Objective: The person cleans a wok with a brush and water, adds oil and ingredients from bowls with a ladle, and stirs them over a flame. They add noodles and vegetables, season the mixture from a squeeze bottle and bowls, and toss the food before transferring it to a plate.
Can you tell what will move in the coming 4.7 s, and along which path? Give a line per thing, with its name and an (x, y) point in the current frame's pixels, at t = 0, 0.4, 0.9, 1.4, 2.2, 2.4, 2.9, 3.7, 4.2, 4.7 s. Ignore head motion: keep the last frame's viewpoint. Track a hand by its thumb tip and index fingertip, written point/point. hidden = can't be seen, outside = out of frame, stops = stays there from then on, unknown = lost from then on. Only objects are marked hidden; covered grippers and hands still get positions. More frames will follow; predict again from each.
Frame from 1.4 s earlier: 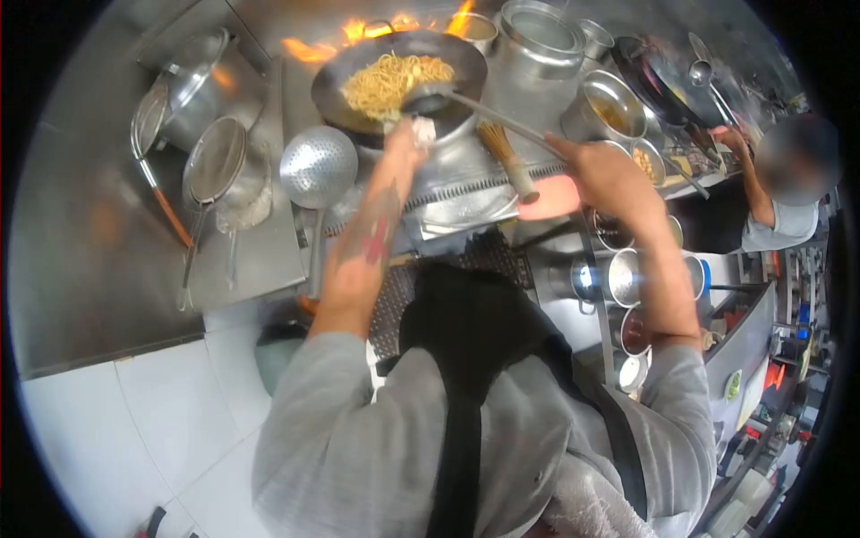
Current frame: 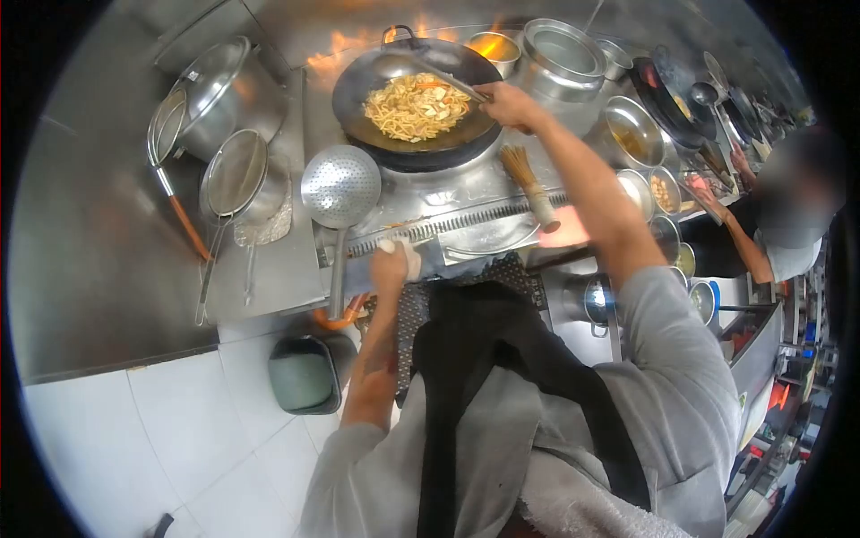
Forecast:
long steel ladle with wooden grip: (454, 83) (476, 108) (487, 158) (570, 201) (562, 221) stops
small steel bowl for green scallions: hidden hidden hidden (702, 307) (707, 311) (716, 293) (597, 251) (441, 94) (639, 461) (649, 534)
left hand: (398, 243)/(387, 249) (404, 250)/(387, 256) (444, 210)/(424, 198) (471, 145)/(460, 143) (535, 347)/(532, 333) (588, 341)/(589, 326) (533, 229)/(536, 213) (410, 91)/(397, 70) (631, 449)/(643, 429) (554, 380)/(558, 363)
right hand: (496, 105)/(486, 90) (538, 163)/(528, 139) (554, 215)/(546, 189) (582, 278)/(590, 252) (708, 325)/(706, 329) (717, 311)/(718, 311) (566, 262)/(571, 224) (515, 354)/(525, 328) (635, 490)/(634, 490) (623, 513)/(622, 512)

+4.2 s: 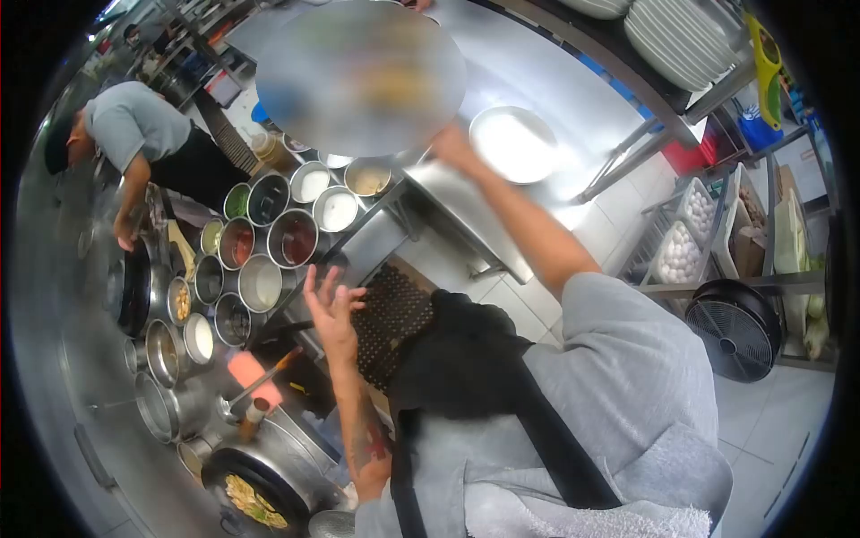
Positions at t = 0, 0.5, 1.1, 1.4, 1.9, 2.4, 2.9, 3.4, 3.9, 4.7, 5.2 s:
black wok: (253, 498) (253, 498) (253, 498) (253, 498) (253, 498) (253, 498) (255, 504) (260, 515) (260, 508) stops
long steel ladle with wooden grip: (257, 383) (254, 386) (251, 390) (211, 410) (149, 376) (211, 486) (245, 512) (217, 487) (208, 495) (241, 487) (196, 324)
white cloth: (357, 497) (357, 497) (357, 497) (360, 489) (313, 502) (285, 502) (276, 501) (275, 513) (287, 502) (274, 501) (328, 491)
small steel bowl for green scallions: (330, 298) (475, 59) stops
stir-fried noodles with vegetables: (254, 502) (254, 502) (254, 502) (254, 502) (254, 502) (254, 502) (255, 506) (262, 525) (251, 537) (254, 512) (254, 508)
left hand: (337, 289)/(316, 272) (354, 365)/(341, 362) (340, 503)/(353, 508) (337, 499)/(352, 496) (304, 521)/(291, 503) (276, 521)/(272, 509) (266, 514)/(265, 509) (264, 526)/(262, 522) (283, 514)/(280, 509) (270, 514)/(266, 509) (307, 499)/(308, 491)
right hand: (430, 141)/(435, 135) (467, 134)/(470, 131) (291, 375)/(272, 363) (248, 419)/(252, 415) (155, 379)/(160, 376) (224, 491)/(223, 483) (233, 505)/(230, 509) (190, 477)/(194, 484) (185, 494)/(186, 499) (271, 475)/(261, 466) (244, 337)/(244, 329)

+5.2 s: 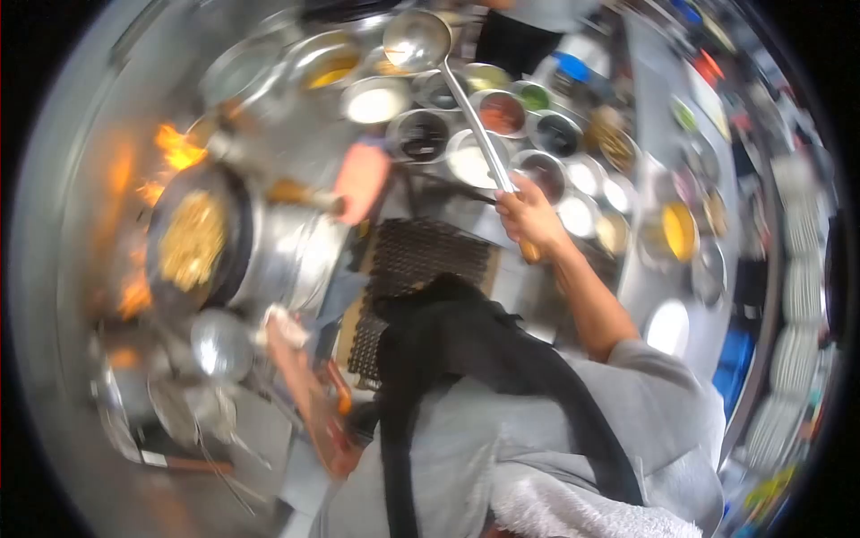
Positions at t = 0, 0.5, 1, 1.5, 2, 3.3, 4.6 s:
long steel ladle with wooden grip: (473, 124) (593, 176) (602, 194) (595, 176) (209, 219) (178, 265) (183, 234)
white cloth: (286, 327) (328, 282) (327, 265) (300, 276) (275, 324) (244, 320) (224, 273)
left hand: (269, 314)/(276, 308) (320, 274)/(331, 254) (321, 265)/(329, 242) (293, 276)/(302, 257) (272, 329)/(274, 303) (232, 339)/(238, 309) (201, 273)/(211, 266)
right hand: (496, 199)/(494, 191) (590, 234)/(591, 225) (598, 245)/(596, 245) (597, 243)/(594, 241) (259, 229)/(252, 215) (227, 296)/(225, 293) (207, 230)/(207, 220)

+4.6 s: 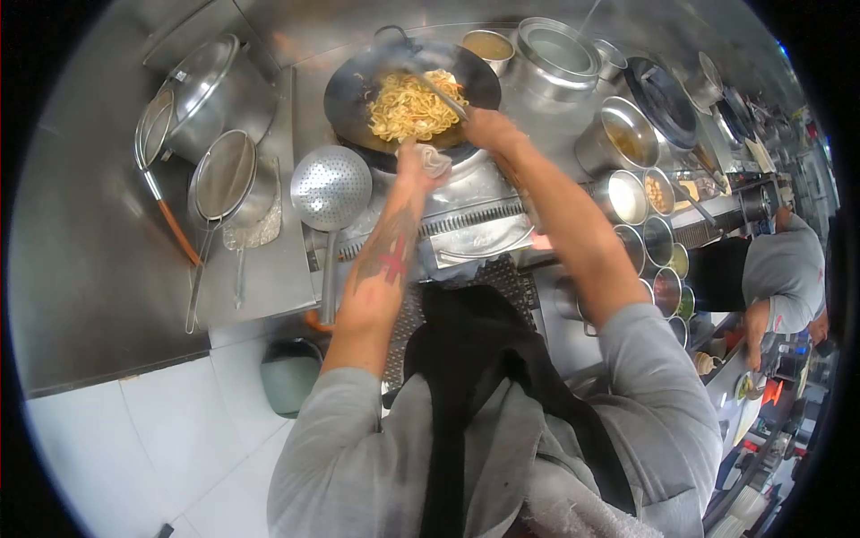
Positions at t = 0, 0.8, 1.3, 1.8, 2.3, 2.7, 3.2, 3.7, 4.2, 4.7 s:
black wok: (413, 100) (419, 111) (420, 118) (406, 102) (404, 103) (409, 99) (430, 132) (425, 120) (418, 118) (410, 103)
long steel ladle with wooden grip: (446, 97) (483, 125) (486, 134) (545, 120) (464, 114) (440, 95) (534, 146) (524, 122) (474, 109) (483, 163)
white cloth: (431, 160) (446, 198) (440, 158) (424, 152) (421, 218) (427, 158) (444, 197) (443, 199) (449, 196) (433, 150)
stir-fried noodles with vegetables: (415, 105) (413, 78) (419, 126) (400, 98) (396, 101) (397, 104) (435, 115) (411, 78) (402, 73) (403, 107)
left hand: (416, 136)/(428, 142) (442, 183)/(447, 184) (432, 154)/(439, 156) (418, 141)/(424, 142) (415, 209)/(430, 201) (418, 139)/(431, 143) (435, 165)/(445, 169) (436, 186)/(441, 186) (443, 182)/(447, 182) (421, 140)/(429, 143)
right hand: (476, 126)/(477, 117) (532, 168)/(527, 154) (548, 162)/(548, 150) (625, 156)/(623, 141) (488, 141)/(491, 143) (467, 112)/(471, 115) (617, 187)/(596, 158) (602, 164)/(583, 133) (534, 158)/(531, 143) (506, 234)/(515, 220)

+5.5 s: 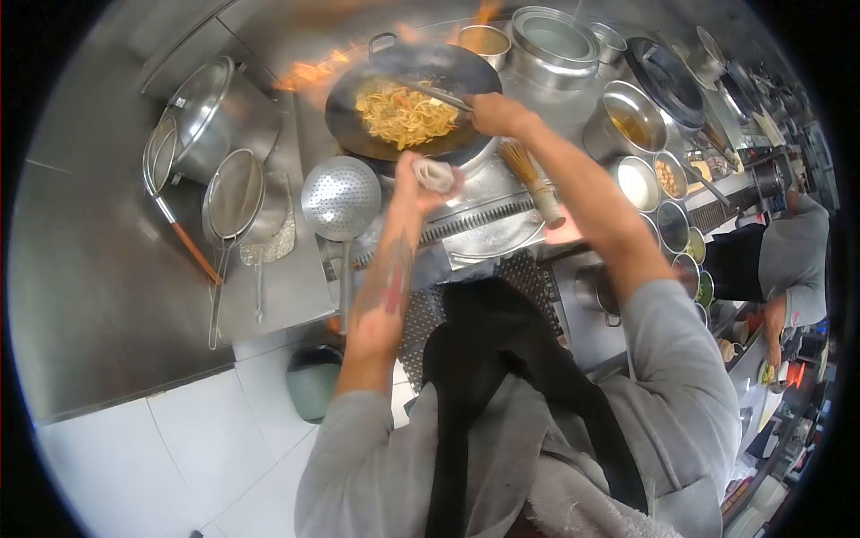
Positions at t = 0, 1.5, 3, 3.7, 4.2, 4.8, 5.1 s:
black wok: (414, 104) (430, 130) (413, 103) stops
long steel ladle with wooden grip: (446, 98) (527, 146) hidden (571, 198) (571, 220) stops
white cloth: (434, 175) (452, 200) (435, 253) (430, 320) (409, 370) (436, 342) (443, 334)
stir-fried noodles with vegetables: (407, 113) (408, 87) (411, 106) stops
left hand: (421, 155)/(443, 157) (440, 184)/(446, 183) (432, 249)/(434, 233) (423, 313)/(415, 281) (348, 357)/(396, 334) (420, 325)/(431, 311) (449, 315)/(456, 308)
right hand: (474, 110)/(476, 111) (590, 168)/(588, 164) (513, 43)/(513, 51) (549, 261)/(566, 247) (436, 372)/(427, 352) (448, 349)/(437, 337) (457, 346)/(456, 333)

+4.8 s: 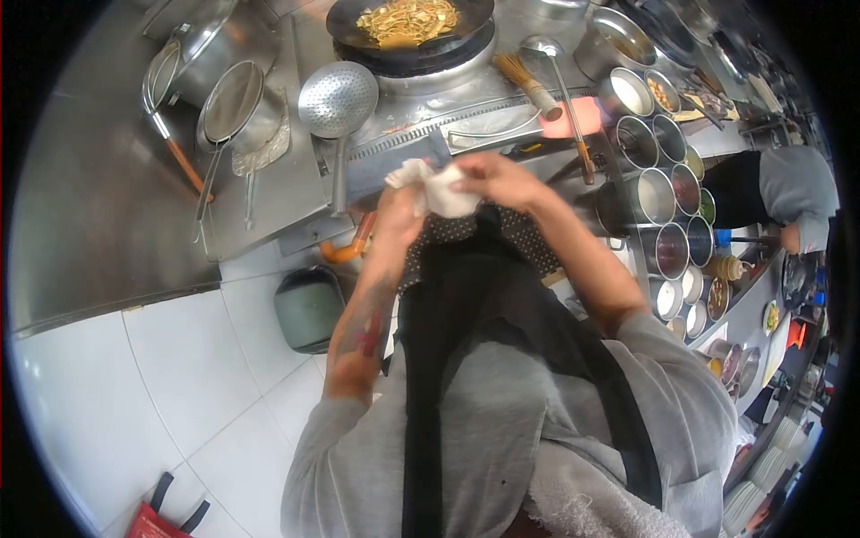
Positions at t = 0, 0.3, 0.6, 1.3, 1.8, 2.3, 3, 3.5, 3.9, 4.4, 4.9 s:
black wok: (410, 19) (410, 19) (410, 19) (410, 19) (410, 13) (415, 15) (411, 12) (406, 9) (410, 2) outside (427, 13)
long steel ladle with wooden grip: (566, 102) (566, 102) (568, 88) outside outside (470, 1) (456, 1) outside (489, 2) (475, 5) outside
white cloth: (437, 188) (444, 188) (452, 143) (433, 60) (431, 52) (450, 80) (445, 66) (422, 43) (425, 110) (432, 50) (446, 72)
stir-fried noodles with vegetables: (407, 20) (407, 20) (407, 20) (407, 20) (424, 20) outside (404, 2) (405, 10) (409, 3) (416, 4) outside
left hand: (420, 174)/(431, 164) (450, 172)/(456, 169) (449, 126)/(460, 125) (425, 41)/(433, 46) (422, 43)/(427, 45) (445, 69)/(450, 70) (446, 55)/(450, 57) (416, 34)/(426, 37) (425, 92)/(439, 95) (416, 32)/(434, 39) (436, 46)/(445, 49)
right hand: (452, 183)/(439, 175) (460, 191)/(458, 183) (571, 140)/(580, 137) (478, 3)/outside (543, 11)/outside (518, 22)/(506, 10) (514, 19)/(493, 5) outside (493, 29)/(501, 19) (473, 7)/(469, 6) (599, 17)/outside

